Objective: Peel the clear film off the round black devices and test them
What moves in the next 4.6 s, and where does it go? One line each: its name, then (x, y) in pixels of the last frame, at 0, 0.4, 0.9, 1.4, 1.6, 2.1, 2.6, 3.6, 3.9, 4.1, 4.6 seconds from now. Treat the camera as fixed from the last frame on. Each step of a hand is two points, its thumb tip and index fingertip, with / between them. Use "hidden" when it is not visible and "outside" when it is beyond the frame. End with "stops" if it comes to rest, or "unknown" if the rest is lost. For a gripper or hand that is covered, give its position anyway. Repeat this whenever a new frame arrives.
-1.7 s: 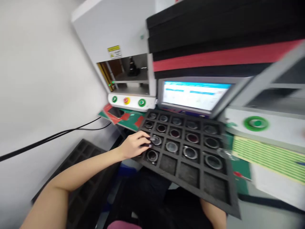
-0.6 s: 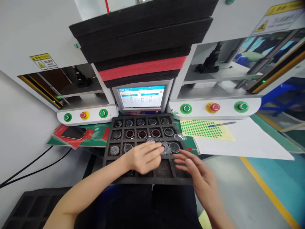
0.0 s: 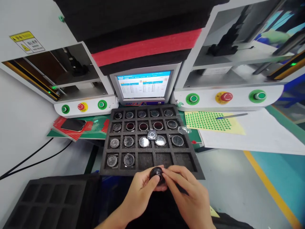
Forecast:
round black device: (157, 176) (163, 179) (148, 174) (139, 178) (137, 177) (143, 175) (141, 174) (131, 139) (117, 154) (99, 146) (99, 134)
round black device: (152, 135) (152, 135) (152, 135) (150, 136) (150, 136) (155, 136) (152, 147) stops
clear protective film: hidden hidden hidden hidden hidden (152, 133) (153, 137) (194, 172) stops
left hand: (164, 173)/(169, 168) (160, 165)/(172, 169) (146, 164)/(156, 165) (138, 168)/(149, 168) (139, 169)/(147, 168) (146, 168)/(152, 167) (143, 166)/(150, 167) (133, 135)/(135, 136) (121, 150)/(122, 147) (102, 143)/(105, 144) (101, 133)/(102, 132)

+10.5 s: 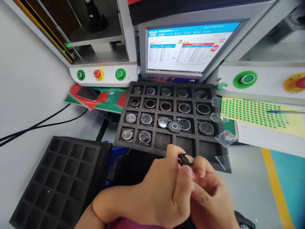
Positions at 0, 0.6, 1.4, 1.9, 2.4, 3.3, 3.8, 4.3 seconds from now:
round black device: (185, 162) (183, 167) (209, 171) (226, 190) (214, 179) (202, 168) (150, 103) (149, 107)
right hand: (186, 181)/(197, 182) (198, 172)/(200, 158) (213, 172)/(210, 164) (240, 188)/(236, 192) (235, 189)/(221, 175) (223, 170)/(215, 166) unknown

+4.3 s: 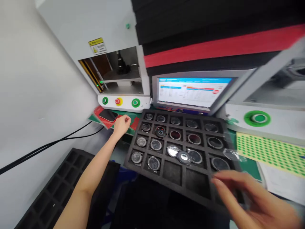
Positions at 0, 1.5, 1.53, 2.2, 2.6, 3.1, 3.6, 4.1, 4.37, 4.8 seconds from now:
round black device: (184, 158) (184, 158) (184, 158) (184, 158) (184, 158) (182, 156) (201, 180) outside outside outside
left hand: (133, 120)/(131, 121) (134, 120)/(134, 121) (134, 120)/(134, 121) (133, 120)/(134, 121) (132, 119)/(131, 121) (184, 157)/(178, 151) (213, 184)/(209, 177) outside/(265, 228) outside/(248, 223) outside
right hand: (202, 177)/(202, 173) (137, 122)/(138, 123) (138, 123)/(138, 124) (138, 123)/(140, 124) (137, 118)/(139, 119) (235, 208)/(235, 210) (231, 217)/(236, 227) outside outside outside

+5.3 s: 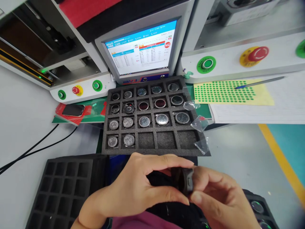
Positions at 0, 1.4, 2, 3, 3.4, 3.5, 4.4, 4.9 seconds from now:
round black device: (184, 181) (204, 182) (193, 179) (183, 195) (182, 207) (186, 203) (191, 177) (174, 163)
left hand: (195, 205)/(199, 166) (198, 188)/(200, 173) (182, 185)/(188, 171) (181, 197)/(189, 195) (181, 201)/(185, 209) (183, 199)/(191, 205) (183, 174)/(189, 168) (175, 169)/(180, 161)
right hand: (188, 194)/(195, 201) (201, 182)/(198, 179) (189, 184)/(187, 179) (170, 192)/(179, 190) (163, 198)/(180, 198) (167, 196)/(182, 194) (189, 180)/(186, 175) (170, 165)/(170, 163)

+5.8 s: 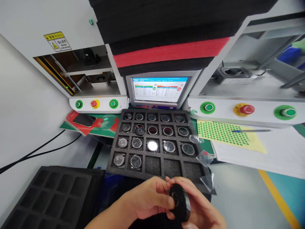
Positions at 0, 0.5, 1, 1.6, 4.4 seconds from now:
round black device: (140, 130) (140, 130) (142, 128) (146, 120) (117, 113)
round black device: (180, 203) (186, 177) (190, 160) (169, 123) (167, 121)
left hand: (178, 209)/(179, 212) (140, 136)/(143, 125) (140, 130)/(142, 130) (146, 122)/(143, 119) (143, 122)/(142, 115)

